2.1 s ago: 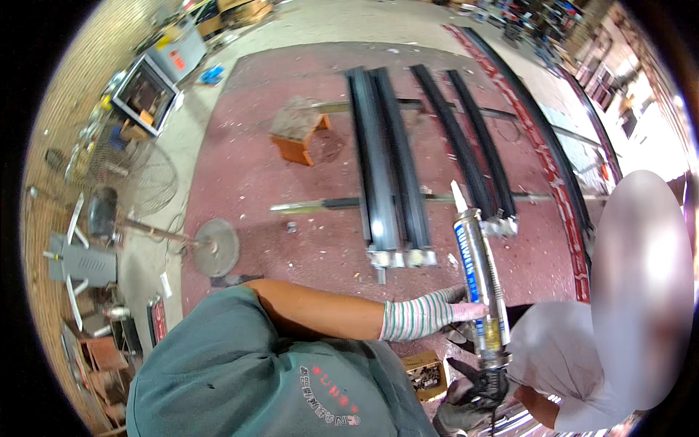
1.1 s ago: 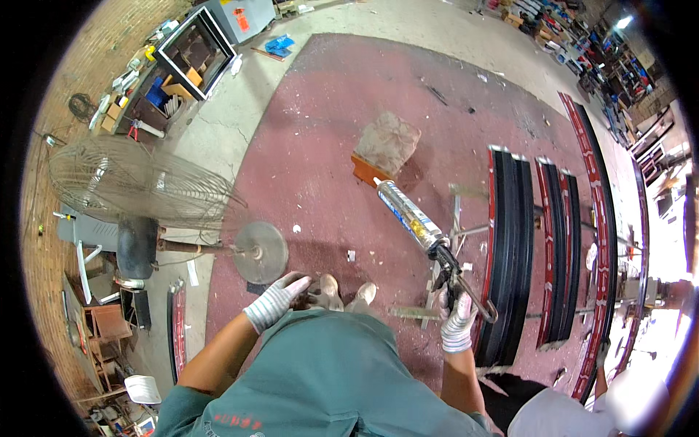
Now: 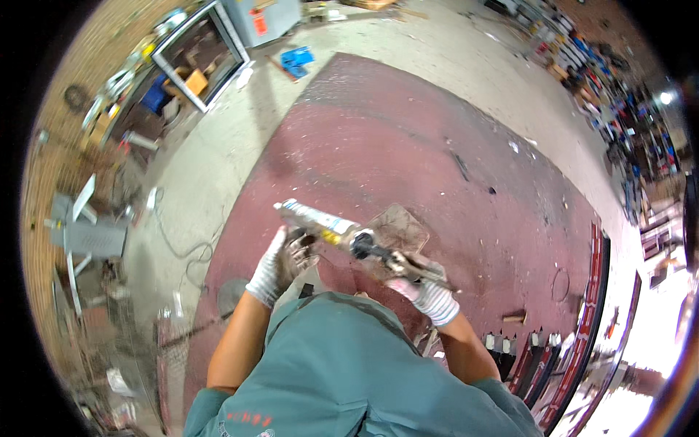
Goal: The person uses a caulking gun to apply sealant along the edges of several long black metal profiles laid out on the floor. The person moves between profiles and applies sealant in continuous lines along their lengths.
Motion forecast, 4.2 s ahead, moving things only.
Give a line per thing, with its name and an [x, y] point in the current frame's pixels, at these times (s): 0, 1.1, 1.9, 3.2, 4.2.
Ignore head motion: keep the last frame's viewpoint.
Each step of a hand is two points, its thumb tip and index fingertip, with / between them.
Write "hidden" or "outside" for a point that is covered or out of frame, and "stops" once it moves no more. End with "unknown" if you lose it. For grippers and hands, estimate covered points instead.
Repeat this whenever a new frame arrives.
caulking gun with sealant cartridge: [344, 235] [451, 54] [573, 172] [501, 275] [485, 282]
left hand: [282, 226]/[308, 229] [443, 29]/[443, 42] [587, 173]/[578, 179] [488, 324]/[480, 311] [477, 326]/[468, 314]
right hand: [394, 281]/[395, 252] [460, 88]/[472, 81] [556, 156]/[551, 164] [527, 225]/[517, 232] [513, 230]/[495, 233]

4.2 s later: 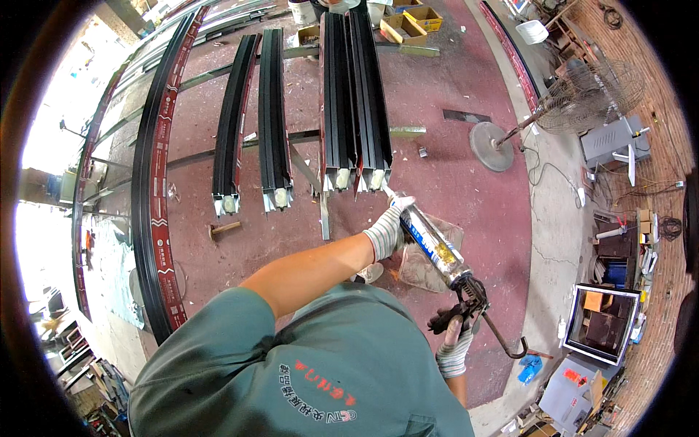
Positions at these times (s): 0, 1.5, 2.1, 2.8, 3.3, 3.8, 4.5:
caulking gun with sealant cartridge: [440, 251] [426, 263] [428, 262] [409, 277] [399, 263] stops
left hand: [413, 198]/[412, 211] [399, 201]/[400, 218] [399, 200]/[399, 216] [380, 207]/[385, 227] [380, 198]/[382, 217] [382, 202]/[382, 220] [379, 208]/[377, 226]
right hand: [455, 319]/[457, 306] [442, 338]/[429, 325] [438, 331]/[438, 319] [416, 361]/[425, 343] [407, 335]/[390, 327] stops

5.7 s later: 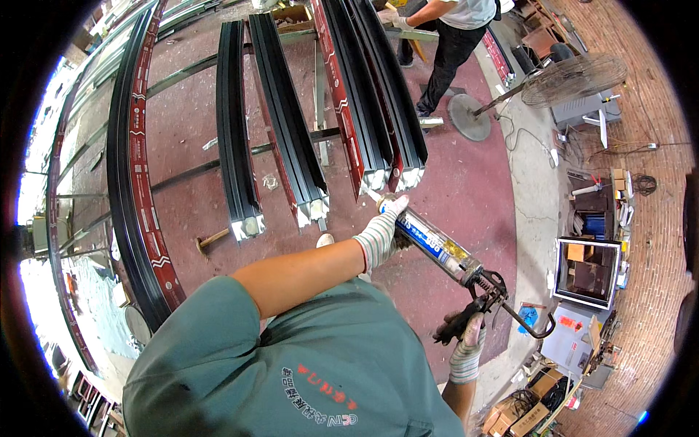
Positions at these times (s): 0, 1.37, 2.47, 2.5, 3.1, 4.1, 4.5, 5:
caulking gun with sealant cartridge: [448, 255] [412, 275] [405, 274] [406, 274] [402, 274] [399, 267] [398, 267] [388, 279]
left hand: [406, 197]/[405, 217] [361, 222]/[366, 237] [358, 222]/[364, 237] [358, 222]/[365, 237] [357, 223]/[359, 234] [341, 220]/[347, 231] stops
right hand: [478, 314]/[456, 314] [447, 334]/[436, 319] [439, 335]/[431, 323] [437, 335]/[429, 322] [431, 331]/[428, 316] [435, 323]/[428, 309] [433, 325]/[429, 311] [458, 346]/[418, 341]

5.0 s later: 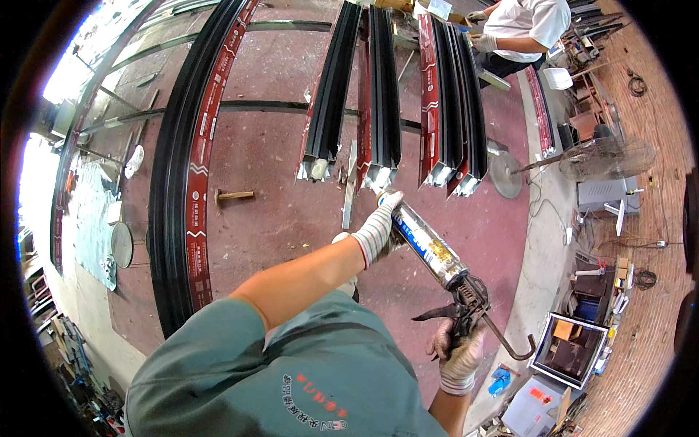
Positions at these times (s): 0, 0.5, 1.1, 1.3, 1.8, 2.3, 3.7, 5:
caulking gun with sealant cartridge: [437, 255] [433, 259] [390, 253] [387, 247] [389, 245] [394, 243] [375, 246] [379, 233]
left hand: [401, 193]/[401, 209] [394, 201]/[397, 216] [361, 192]/[345, 206] [358, 190]/[343, 202] [357, 188]/[326, 204] [358, 185]/[352, 202] [328, 181]/[334, 195] [333, 179]/[336, 191]
right hand: [494, 326]/[451, 321] [487, 324]/[450, 328] [411, 321]/[401, 309] [405, 312]/[398, 307] [411, 311]/[406, 309] [417, 315]/[415, 301] [396, 316]/[399, 298] [418, 301]/[413, 293]

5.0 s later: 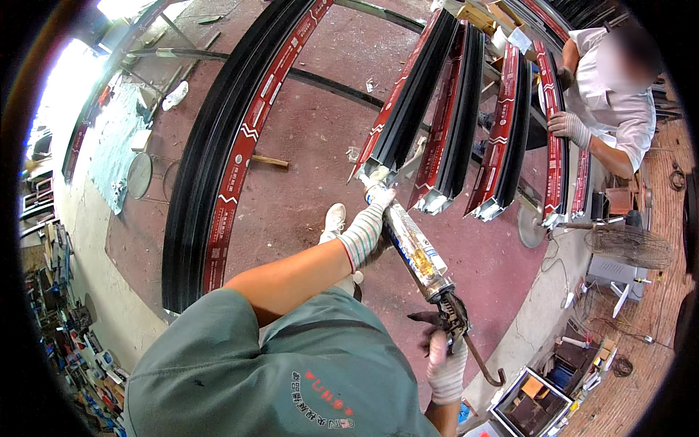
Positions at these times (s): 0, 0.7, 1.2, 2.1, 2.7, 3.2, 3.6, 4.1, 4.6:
caulking gun with sealant cartridge: [423, 262] [430, 261] [410, 325] [265, 402] [181, 273] [227, 300] [239, 375] [216, 408] [195, 396]
long black metal profile with red tape: [212, 93] [212, 93] [212, 93] [212, 93] [223, 117] [232, 128] [203, 171] [163, 204] [163, 204]
left hand: [392, 192]/[388, 204] [385, 194]/[396, 210] [336, 298]/[362, 287] [221, 405]/[233, 396] [167, 321]/[157, 307] [185, 290]/[180, 262] [172, 282]/[163, 254] [186, 368]/[205, 359] [192, 356]/[199, 362]
right hand: [441, 340]/[434, 328] [496, 335]/[465, 311] [453, 359]/[453, 331] [326, 415]/[318, 395] [258, 360]/[244, 328] [255, 397]/[255, 364] [238, 436]/[242, 411] outside/[226, 427] [190, 430]/[197, 411]

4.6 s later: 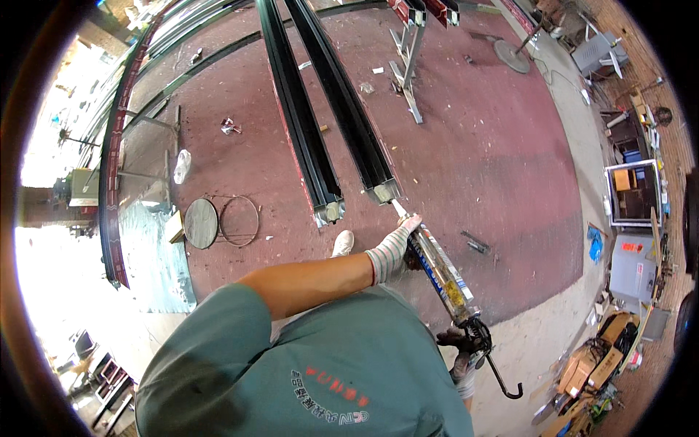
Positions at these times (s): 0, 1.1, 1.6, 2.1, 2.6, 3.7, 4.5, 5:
caulking gun with sealant cartridge: [448, 284] [416, 278] [416, 280] [420, 284] [417, 294] [391, 295] [404, 305] [404, 287]
left hand: [416, 214]/[424, 228] [413, 211]/[415, 226] [415, 212]/[417, 230] [416, 215]/[418, 229] [417, 228]/[418, 245] [396, 229]/[396, 243] [389, 235]/[388, 249] [375, 229]/[376, 245]
right hand: [472, 351]/[453, 328] [402, 353]/[407, 351] [402, 352]/[410, 349] [412, 356]/[413, 349] [411, 366]/[408, 350] [376, 355]/[393, 346] [405, 366]/[395, 351] [425, 350]/[404, 342]

